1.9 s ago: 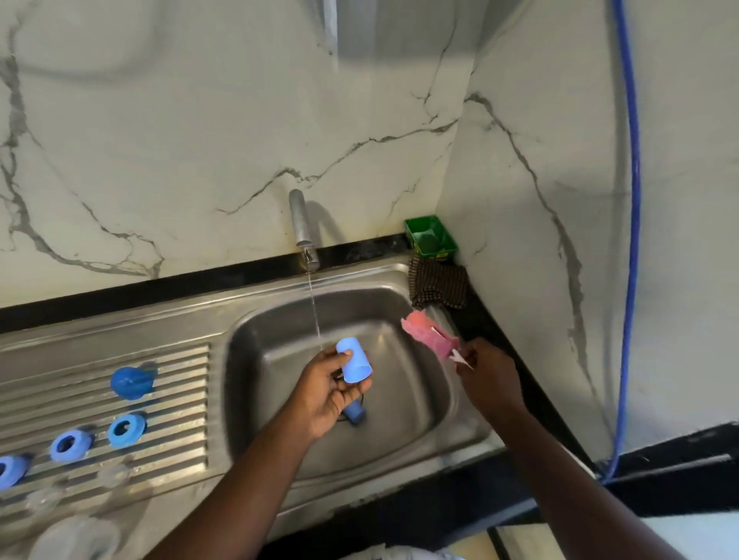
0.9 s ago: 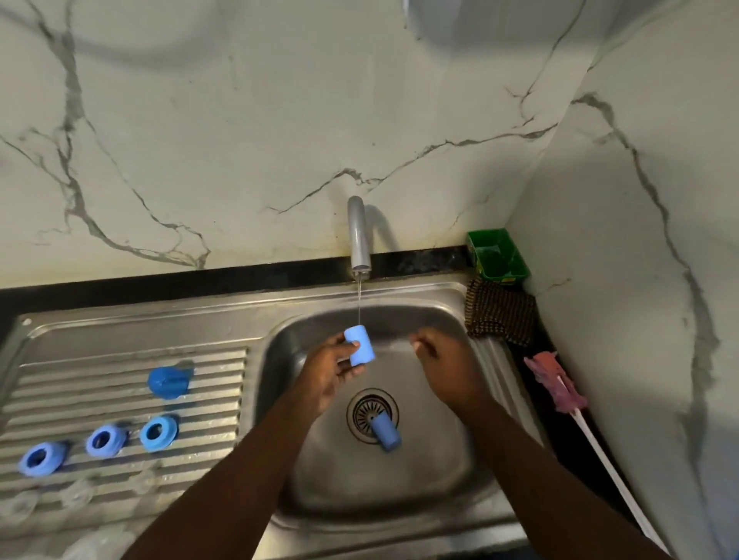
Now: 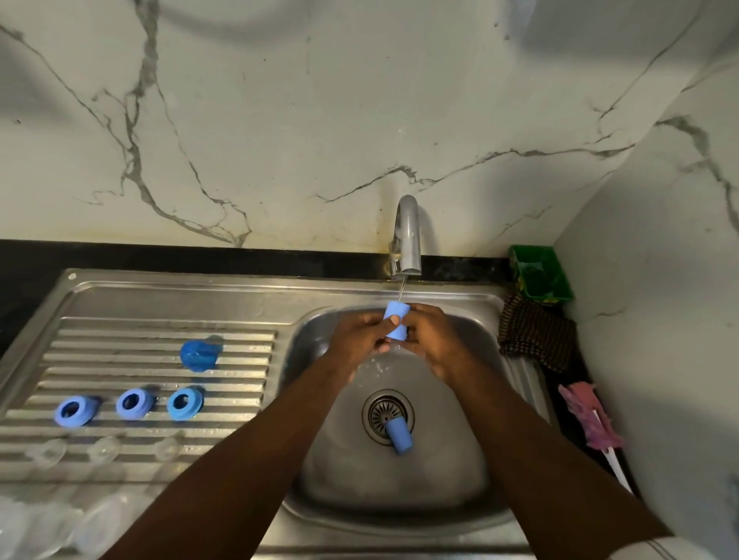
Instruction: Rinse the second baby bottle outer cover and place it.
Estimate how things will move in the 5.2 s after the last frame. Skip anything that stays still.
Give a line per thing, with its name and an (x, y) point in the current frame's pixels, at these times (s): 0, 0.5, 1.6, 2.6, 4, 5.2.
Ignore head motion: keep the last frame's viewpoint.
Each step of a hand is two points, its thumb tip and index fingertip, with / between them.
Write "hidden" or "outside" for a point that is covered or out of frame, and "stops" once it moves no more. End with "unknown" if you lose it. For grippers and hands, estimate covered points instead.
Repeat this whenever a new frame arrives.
light blue bottle cover: (396, 320) (399, 334) (393, 306) (388, 311) (404, 328) (146, 355)
left hand: (397, 317)/(398, 320) (398, 330)/(391, 327) (385, 305)/(387, 302) (364, 322)/(370, 317) (393, 318)/(398, 306) (136, 357)/(133, 333)
right hand: (402, 321)/(394, 315) (407, 321)/(396, 321) (387, 326)/(390, 294) (382, 328)/(393, 302) (404, 324)/(399, 320) (269, 376)/(267, 376)

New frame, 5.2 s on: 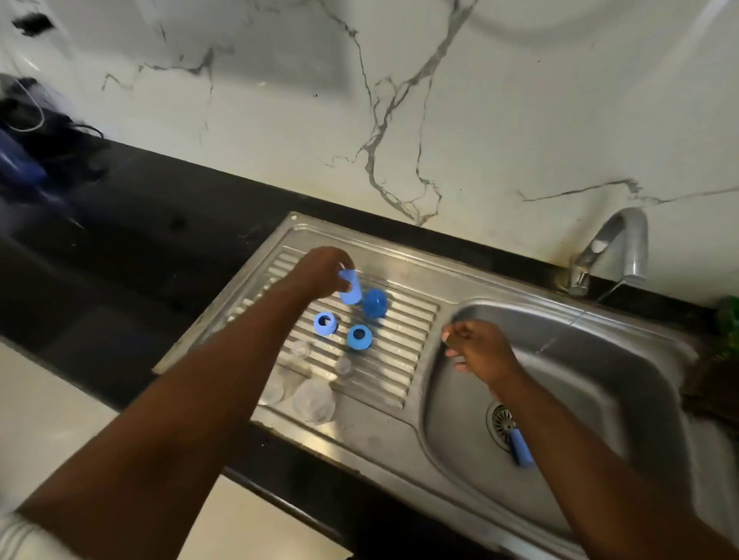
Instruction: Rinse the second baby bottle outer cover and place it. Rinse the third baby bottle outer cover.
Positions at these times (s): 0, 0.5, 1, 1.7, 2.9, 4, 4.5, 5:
light blue bottle cover: (350, 288) (344, 287) (335, 292) stops
light blue bottle cover: (521, 448) (521, 448) (521, 448) (521, 438) (577, 316) (571, 328) (562, 323) (576, 331)
left hand: (348, 285)/(348, 267) (339, 288)/(343, 273) (343, 276)/(342, 244) (472, 360)/(463, 360) (573, 326)/(580, 317) (567, 315)/(573, 311) (559, 314)/(566, 318) (543, 321)/(547, 332)
right hand: (446, 336)/(443, 336) (476, 347)/(473, 345) (524, 378)/(521, 376) (522, 430)/(528, 443) (569, 318)/(590, 298) (576, 322)/(581, 320) (556, 334)/(568, 308) (570, 325)/(588, 318)

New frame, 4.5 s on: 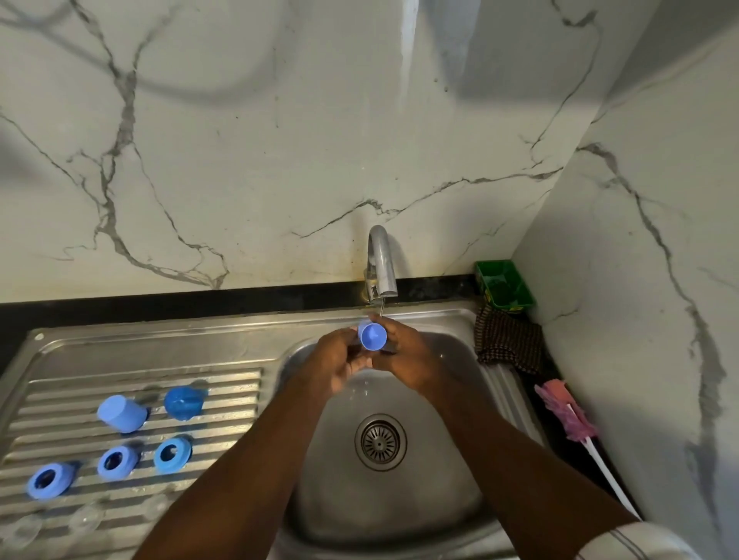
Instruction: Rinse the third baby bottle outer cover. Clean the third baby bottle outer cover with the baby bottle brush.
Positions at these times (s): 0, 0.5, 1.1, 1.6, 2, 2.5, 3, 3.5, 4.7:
light blue bottle cover: (372, 336) (384, 338) (379, 342) (375, 319) (380, 327) (371, 336) (400, 369) (426, 407) (357, 403)
pink sponge bottle brush with white handle: (568, 413) (568, 413) (568, 413) (568, 413) (568, 413) (568, 413) (568, 413) (563, 402) (370, 370)
left hand: (362, 334)/(370, 334) (353, 345)/(362, 352) (338, 354)/(344, 355) (336, 349)/(341, 350) (356, 344)/(365, 342) (376, 338)/(365, 325) (393, 369)/(389, 350) (414, 393)/(414, 393) (377, 403)/(359, 374)
right hand: (361, 356)/(365, 326) (372, 341)/(385, 327) (372, 352)/(377, 331) (365, 336)/(371, 316) (372, 340)/(375, 321) (387, 355)/(386, 332) (436, 376)/(430, 371) (579, 436)/(576, 428) (422, 422)/(435, 437)

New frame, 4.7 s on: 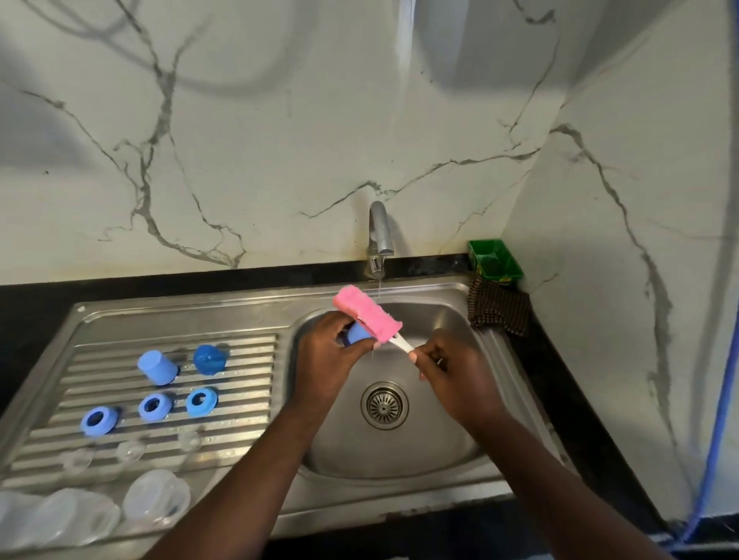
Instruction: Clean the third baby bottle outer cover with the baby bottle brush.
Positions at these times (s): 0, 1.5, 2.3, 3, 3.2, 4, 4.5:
light blue bottle cover: (359, 334) (344, 321) (342, 310) (341, 316) (339, 308) (326, 308) (317, 309)
pink sponge bottle brush with white handle: (371, 316) (368, 313) (368, 302) (368, 313) (367, 307) (359, 310) (378, 303)
left hand: (377, 341)/(362, 317) (336, 315)/(345, 303) (338, 315)/(326, 282) (341, 324)/(330, 293) (334, 318)/(327, 288) (312, 300)/(343, 296) (305, 297)/(335, 302)
right hand: (415, 354)/(425, 362) (402, 363)/(413, 375) (399, 351)/(409, 364) (396, 360)/(407, 371) (397, 354)/(408, 365) (387, 362)/(396, 370) (407, 356)/(413, 362)

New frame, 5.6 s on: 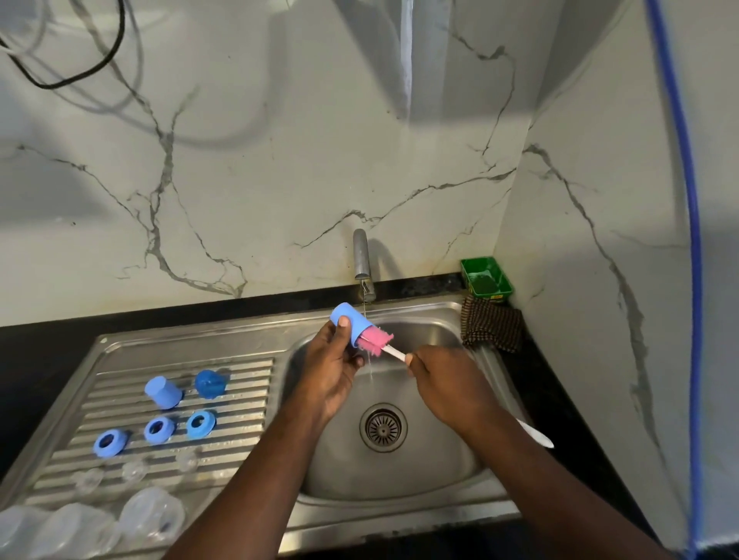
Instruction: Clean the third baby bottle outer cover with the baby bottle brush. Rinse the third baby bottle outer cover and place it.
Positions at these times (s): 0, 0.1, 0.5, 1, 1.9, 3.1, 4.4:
light blue bottle cover: (351, 323) (347, 316) (352, 308) (357, 317) (366, 326) (377, 362) (361, 317)
pink sponge bottle brush with white handle: (374, 341) (371, 334) (373, 327) (372, 344) (390, 340) (541, 383) (532, 383)
left hand: (346, 320)/(355, 321) (344, 314)/(352, 315) (348, 312)/(357, 304) (353, 321)/(359, 308) (363, 329)/(363, 314) (376, 362)/(379, 361) (353, 317)/(360, 310)
right hand: (406, 354)/(414, 367) (401, 363)/(409, 357) (395, 349)/(396, 367) (388, 368)/(386, 386) (398, 354)/(410, 361) (564, 432)/(564, 427) (354, 318)/(359, 313)

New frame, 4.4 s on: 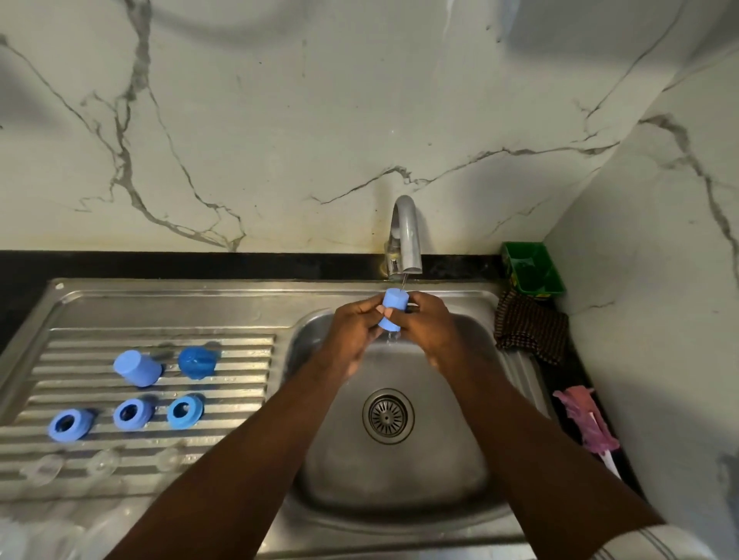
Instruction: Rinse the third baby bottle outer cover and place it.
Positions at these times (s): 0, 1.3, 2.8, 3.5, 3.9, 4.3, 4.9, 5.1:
light blue bottle cover: (393, 309) (390, 316) (391, 301) (389, 315) (396, 324) (395, 320) (389, 325) (394, 308)
left hand: (383, 308)/(390, 298) (385, 327)/(386, 294) (360, 321)/(367, 317) (383, 317)/(381, 300) (383, 321)/(387, 319) (386, 331)/(394, 332) (376, 277)/(378, 280) (379, 266)/(384, 274)
right hand: (385, 312)/(390, 304) (386, 315)/(381, 305) (382, 315)/(388, 300) (393, 307)/(383, 309) (390, 329)/(392, 323) (385, 332)/(393, 311) (384, 327)/(387, 305) (386, 316)/(391, 288)

